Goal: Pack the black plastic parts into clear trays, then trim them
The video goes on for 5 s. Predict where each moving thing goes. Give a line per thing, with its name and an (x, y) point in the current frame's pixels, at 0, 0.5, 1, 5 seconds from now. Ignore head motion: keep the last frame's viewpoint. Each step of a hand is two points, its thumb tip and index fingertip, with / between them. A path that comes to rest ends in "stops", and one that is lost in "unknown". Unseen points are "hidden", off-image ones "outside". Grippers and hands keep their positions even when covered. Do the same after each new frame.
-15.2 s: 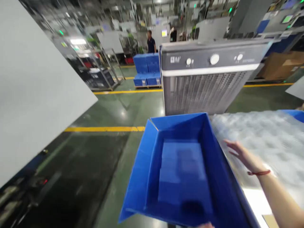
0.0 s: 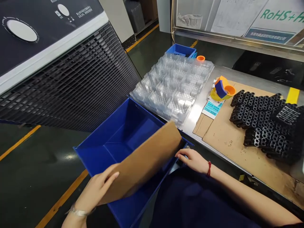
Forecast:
brown cardboard sheet: (140, 163) (140, 147) (144, 143) hidden
left hand: (119, 172)/(123, 164) (120, 145)/(121, 142) (144, 148)/(142, 144) unknown
right hand: (175, 156)/(175, 158) (193, 161)/(193, 161) (205, 167)/(204, 168) unknown

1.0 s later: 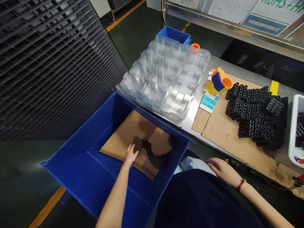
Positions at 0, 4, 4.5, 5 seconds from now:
brown cardboard sheet: (138, 144) hidden (131, 130) (131, 130)

